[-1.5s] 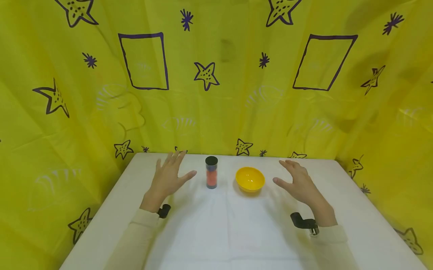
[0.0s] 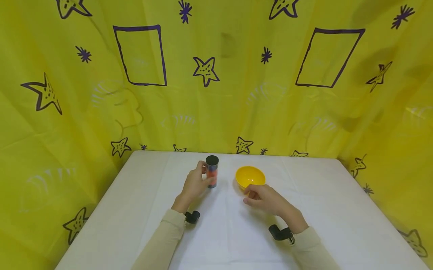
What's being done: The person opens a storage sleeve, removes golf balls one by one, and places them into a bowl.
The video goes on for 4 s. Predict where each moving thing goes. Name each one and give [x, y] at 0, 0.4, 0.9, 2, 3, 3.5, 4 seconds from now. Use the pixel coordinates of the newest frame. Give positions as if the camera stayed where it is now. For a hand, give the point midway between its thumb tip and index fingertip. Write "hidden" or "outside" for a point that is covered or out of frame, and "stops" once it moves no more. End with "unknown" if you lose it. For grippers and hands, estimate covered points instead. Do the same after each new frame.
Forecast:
clear plastic tube: [212, 173] [213, 173] [216, 175] [223, 184] [224, 187] [221, 191] [221, 193]
black round cap: [212, 160] [213, 161] [219, 166] [237, 181] [240, 186] [238, 190] [238, 194]
blue golf ball: [212, 167] [213, 168] [217, 173] [229, 183] [231, 187] [230, 191] [230, 194]
orange golf ball: [212, 174] [213, 175] [215, 178] [220, 184] [220, 187] [219, 191] [219, 193]
orange golf ball: [213, 182] [213, 182] hidden [212, 186] [212, 187] [209, 190] [210, 191]
left hand: [214, 173] [215, 173] [220, 175] [228, 187] [228, 191] [225, 194] [225, 196]
right hand: [248, 199] [244, 203] [240, 203] [239, 183] [241, 187] [239, 194] [240, 198]

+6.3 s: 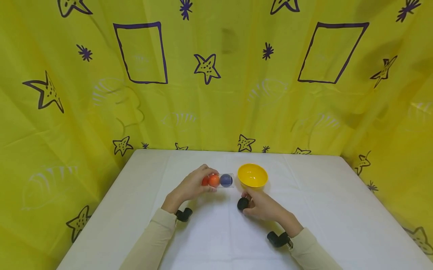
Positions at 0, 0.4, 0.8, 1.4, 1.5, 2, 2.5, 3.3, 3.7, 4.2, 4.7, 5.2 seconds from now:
blue golf ball: [226, 180] [227, 181] [228, 178] [230, 179] [230, 179] [231, 183] [232, 184] [242, 184] [243, 185] [246, 183] [252, 179] [258, 175]
orange golf ball: [214, 180] [214, 180] [215, 178] [217, 178] [217, 178] [218, 180] [219, 180] [229, 181] [229, 180] [225, 180] [218, 178] [215, 177]
orange golf ball: [205, 181] [205, 181] [206, 179] [207, 179] [207, 179] [209, 179] [210, 179] [216, 178] [215, 178] [212, 178] [207, 177] [206, 177]
right hand: [246, 206] [247, 210] [247, 201] [247, 187] [246, 186] [243, 186] [242, 187] [244, 186] [245, 187] [249, 185] [254, 181] [261, 177]

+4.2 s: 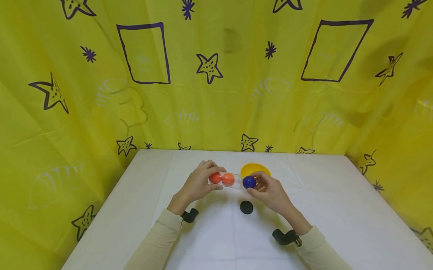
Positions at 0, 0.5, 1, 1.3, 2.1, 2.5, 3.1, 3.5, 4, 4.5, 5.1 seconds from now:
blue golf ball: [249, 182] [255, 178] [261, 175] [263, 174] [262, 170] [260, 169] [256, 172] [255, 172] [255, 179] stops
orange golf ball: [228, 179] [221, 177] [218, 176] stops
orange golf ball: [215, 178] [210, 177] [209, 176] stops
right hand: [252, 184] [257, 181] [264, 176] [267, 176] [265, 171] [264, 169] [260, 171] [260, 172] [261, 171] [264, 168] [254, 175]

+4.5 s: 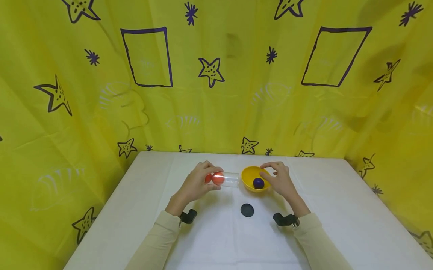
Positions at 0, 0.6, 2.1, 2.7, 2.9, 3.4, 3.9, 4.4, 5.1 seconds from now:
orange golf ball: [219, 178] [218, 178] [226, 181] [240, 181] [241, 181] [243, 182] [244, 182] [245, 181] [255, 173]
orange golf ball: [208, 178] [208, 178] [212, 179] [226, 180] [227, 180] [230, 180] [230, 180] [229, 179] [225, 179]
right hand: [264, 171] [255, 178] [243, 186] [244, 185] [245, 184] [245, 185] [245, 185] [247, 184] [258, 176]

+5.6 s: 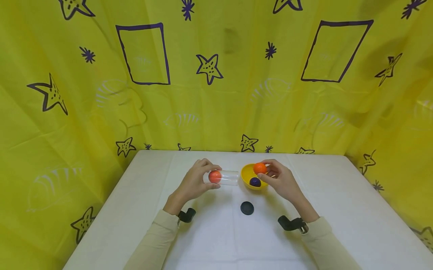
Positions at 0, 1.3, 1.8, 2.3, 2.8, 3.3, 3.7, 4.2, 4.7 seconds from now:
orange golf ball: [260, 169] [266, 170] [266, 173] [260, 178] stops
right hand: [262, 170] [270, 170] [268, 173] [271, 173] [271, 169] [255, 176] [246, 183] stops

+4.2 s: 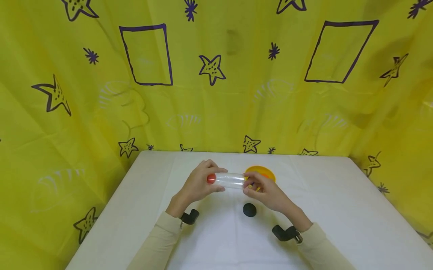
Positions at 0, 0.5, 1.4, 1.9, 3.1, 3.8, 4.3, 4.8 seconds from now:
orange golf ball: [212, 178] [222, 180] [245, 182] [249, 181] [269, 167] [271, 172] [269, 177] [269, 180]
right hand: [246, 185] [246, 186] [247, 185] [250, 183] [271, 168] [273, 172] [271, 177] [269, 182]

